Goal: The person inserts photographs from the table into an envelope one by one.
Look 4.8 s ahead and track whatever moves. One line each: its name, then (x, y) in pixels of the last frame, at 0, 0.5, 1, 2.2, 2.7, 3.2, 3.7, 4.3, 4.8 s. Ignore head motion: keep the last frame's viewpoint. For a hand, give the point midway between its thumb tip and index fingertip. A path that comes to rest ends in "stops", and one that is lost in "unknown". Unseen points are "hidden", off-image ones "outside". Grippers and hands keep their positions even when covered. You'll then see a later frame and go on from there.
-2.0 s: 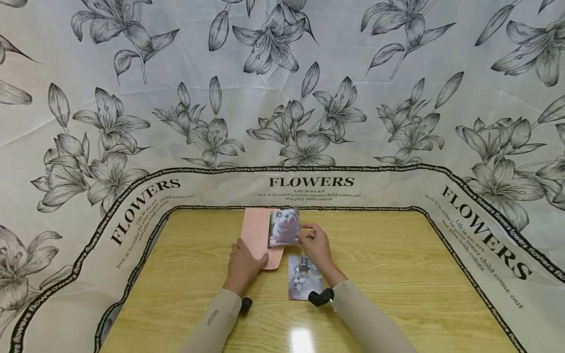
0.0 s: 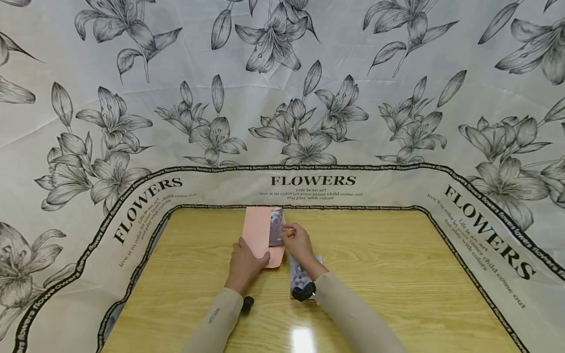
right hand: (290, 230) (286, 231) (285, 232) (282, 232) (291, 231) (304, 239) (317, 254) (330, 267) (329, 280)

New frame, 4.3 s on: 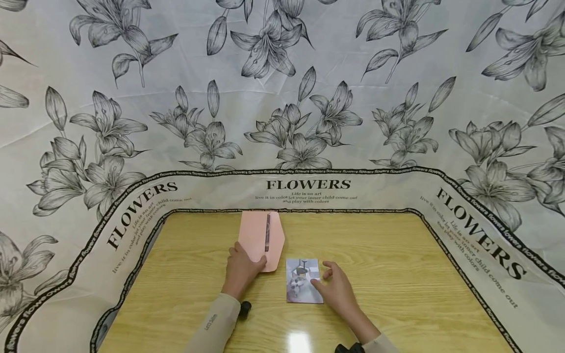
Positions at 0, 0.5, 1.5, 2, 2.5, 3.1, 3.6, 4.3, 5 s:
pale gray-blue photograph: (304, 280) (304, 280) (304, 281) (306, 281) (304, 281) (302, 282) (304, 267) (296, 241) (288, 232)
right hand: (326, 270) (325, 284) (322, 288) (322, 286) (323, 286) (325, 282) (324, 267) (317, 242) (308, 234)

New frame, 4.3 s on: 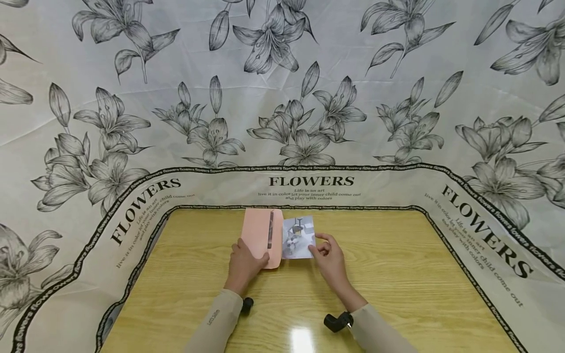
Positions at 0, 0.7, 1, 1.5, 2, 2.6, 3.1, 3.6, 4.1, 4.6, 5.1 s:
pale gray-blue photograph: (298, 238) (290, 229) (286, 227) (283, 227) (282, 227) (278, 228) (275, 228) (273, 228) stops
right hand: (319, 240) (311, 232) (307, 230) (303, 230) (302, 230) (296, 230) (290, 231) (287, 231) (282, 232) stops

